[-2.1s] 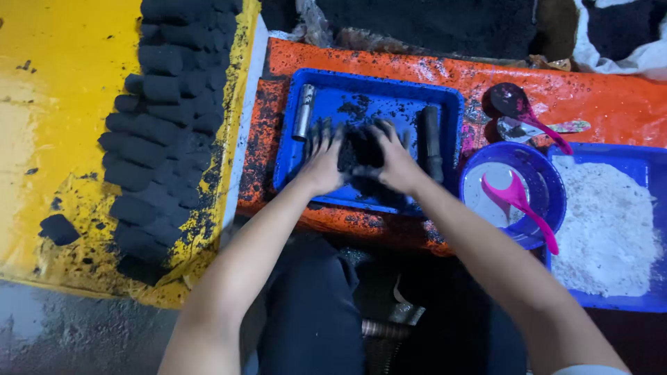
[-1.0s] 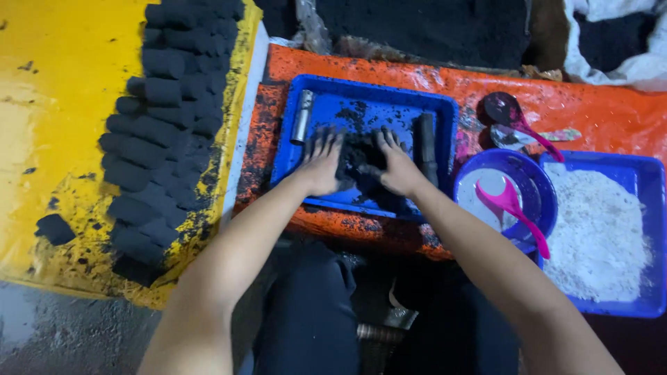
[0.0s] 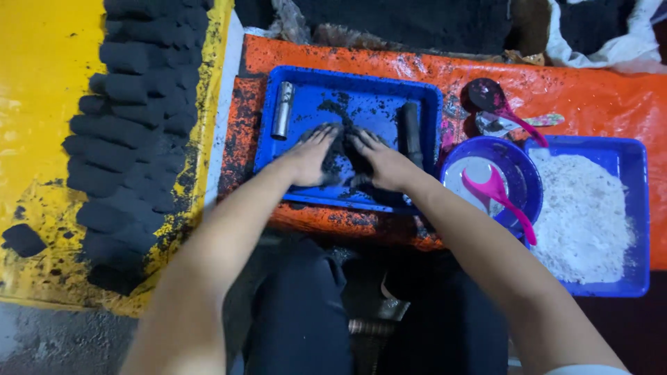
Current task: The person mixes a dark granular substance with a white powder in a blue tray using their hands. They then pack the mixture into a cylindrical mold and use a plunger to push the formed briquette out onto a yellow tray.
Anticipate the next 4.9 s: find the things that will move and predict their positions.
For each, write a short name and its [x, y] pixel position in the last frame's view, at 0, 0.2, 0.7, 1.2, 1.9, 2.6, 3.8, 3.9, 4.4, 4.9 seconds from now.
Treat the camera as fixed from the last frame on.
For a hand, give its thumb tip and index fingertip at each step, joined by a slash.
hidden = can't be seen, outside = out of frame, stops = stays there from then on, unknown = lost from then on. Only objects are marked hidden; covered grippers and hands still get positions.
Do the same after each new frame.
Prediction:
pile of dark charcoal mixture: [345, 154] [342, 152] [344, 132] [348, 136] [347, 133] [347, 134] [338, 134] [340, 140] [339, 149] [355, 149]
left hand: [341, 183]/[338, 129] [328, 167]/[336, 131] [324, 124]/[338, 113] [329, 140]/[332, 133] [331, 140]/[329, 137] [327, 134]/[336, 134] [347, 161]/[328, 105] [338, 179]/[325, 109] [334, 188]/[323, 128] [357, 191]/[348, 125]
right hand: [359, 175]/[349, 135] [370, 165]/[347, 138] [365, 140]/[352, 113] [361, 152]/[364, 137] [364, 151]/[360, 136] [365, 147]/[354, 123] [333, 124]/[329, 117] [340, 126]/[337, 114] [358, 180]/[344, 128] [405, 166]/[377, 131]

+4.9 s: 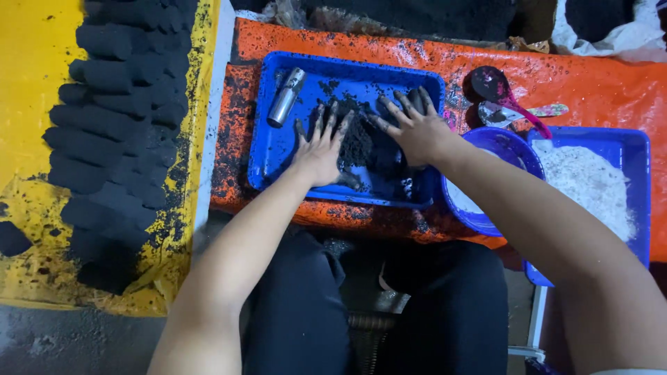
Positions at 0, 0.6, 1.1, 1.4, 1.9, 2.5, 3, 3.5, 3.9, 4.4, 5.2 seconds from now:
pile of dark charcoal mixture: [355, 140] [350, 136] [345, 141] [340, 132] [349, 133] [337, 130] stops
left hand: [358, 183]/[348, 114] [354, 177]/[335, 109] [349, 183]/[328, 110] [355, 171]/[321, 103] [361, 113]/[355, 96] [326, 121]/[324, 117] [344, 165]/[319, 117] [350, 137]/[312, 106] [320, 174]/[325, 147] [89, 292]/[88, 281] outside
right hand: [406, 157]/[378, 121] [383, 157]/[371, 91] [373, 164]/[352, 113] [339, 135]/[351, 103] [364, 103]/[369, 88] [351, 124]/[355, 113] [353, 132]/[368, 110] [357, 148]/[371, 117] [378, 160]/[380, 154] [373, 167]/[375, 159] [371, 169]/[371, 151]

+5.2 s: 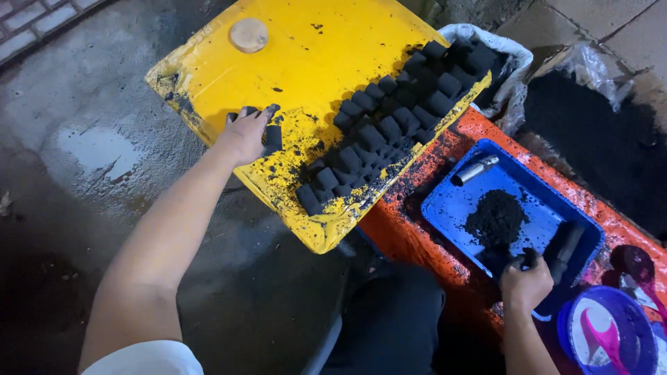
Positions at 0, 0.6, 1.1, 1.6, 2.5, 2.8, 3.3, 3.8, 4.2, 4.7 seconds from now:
black charcoal briquette: [270, 139] [272, 138] [322, 132] [338, 132] stops
left hand: [263, 146]/[270, 107] [268, 145]/[276, 110] [325, 134]/[312, 97] [340, 136]/[325, 101] [325, 102]/[306, 104] [329, 105]/[322, 87] [485, 241]/[499, 224] [498, 247]/[506, 201] [473, 226]/[500, 199] [493, 240]/[508, 197]
right hand: [523, 259]/[529, 247] [524, 258]/[529, 247] [528, 258]/[529, 252] [528, 259]/[530, 252] [529, 259]/[530, 253] [528, 258]/[532, 251] [527, 260]/[539, 250] [520, 256]/[530, 248] [515, 268]/[515, 257] [533, 237]/[550, 219]

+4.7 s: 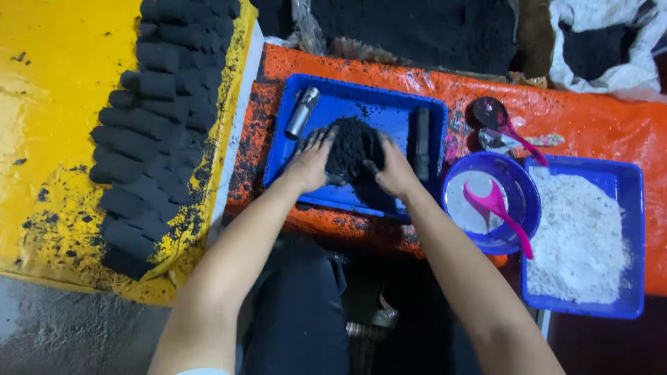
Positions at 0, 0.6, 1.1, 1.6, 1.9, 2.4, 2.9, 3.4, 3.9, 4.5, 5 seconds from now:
left hand: [343, 181]/[335, 129] [337, 142]/[346, 141] [327, 133]/[334, 134] [324, 133]/[334, 132] [327, 137]/[333, 138] [332, 172]/[327, 130] [326, 167]/[333, 135] [324, 168]/[332, 138] [325, 169]/[330, 139] [326, 166]/[332, 141] [346, 172]/[345, 138]
right hand: [365, 161]/[376, 131] [374, 153]/[360, 136] [367, 149]/[358, 136] [367, 149]/[357, 134] [361, 155]/[352, 131] [339, 136]/[347, 112] [364, 166]/[338, 143] [360, 143]/[348, 129] [364, 146]/[355, 131] [360, 165]/[351, 138] [357, 137]/[361, 130]

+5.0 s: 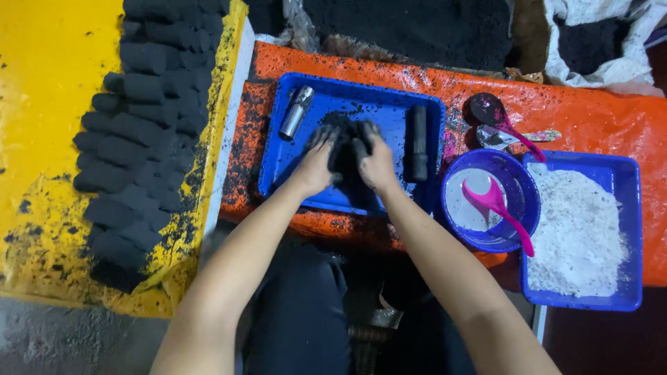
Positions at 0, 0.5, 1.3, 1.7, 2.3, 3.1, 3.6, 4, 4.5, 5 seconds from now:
metal cylindrical mold: [296, 112] [296, 112] [296, 112] [296, 105] [360, 137] [383, 136] [348, 150] [327, 155] [362, 151] [410, 147]
pile of dark charcoal mixture: [344, 144] [346, 144] [354, 145] [371, 161] [371, 161] [371, 161] [371, 161] [371, 161] [371, 161] [362, 153]
left hand: [345, 173]/[343, 138] [352, 132]/[342, 113] [333, 166]/[340, 136] [296, 125]/[295, 114] [350, 168]/[336, 141] [359, 144]/[352, 139] [339, 162]/[332, 159] [317, 167]/[308, 165] [351, 154]/[342, 143] [355, 167]/[348, 137]
right hand: [356, 136]/[359, 130] [348, 126]/[346, 106] [360, 185]/[360, 138] [379, 167]/[379, 159] [381, 164]/[396, 135] [392, 148]/[403, 143] [358, 147]/[359, 146] [339, 157]/[338, 157] [358, 160]/[374, 128] [400, 158]/[411, 134]

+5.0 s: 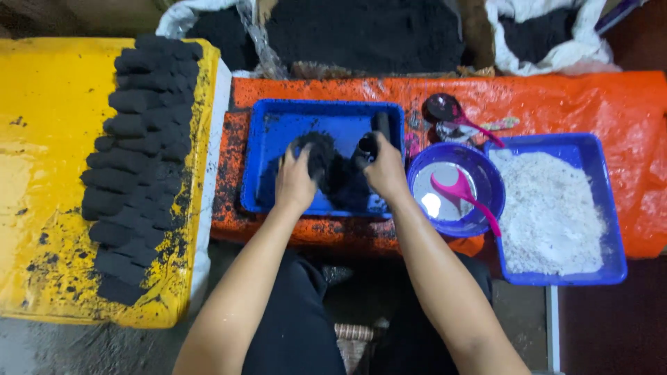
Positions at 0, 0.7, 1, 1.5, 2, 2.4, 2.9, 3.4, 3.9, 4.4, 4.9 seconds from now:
pile of dark charcoal mixture: [318, 157] [321, 157] [321, 159] [322, 161] [319, 155] [322, 159] [322, 162] [325, 168] [333, 176] stops
left hand: [320, 172]/[311, 147] [308, 162]/[319, 154] [303, 155]/[313, 149] [306, 166]/[318, 159] [320, 171]/[331, 164] [305, 160]/[316, 155] [308, 143]/[313, 143] [324, 138]/[334, 139] [344, 138]/[354, 139] [346, 137]/[354, 139] [349, 143]/[361, 142]

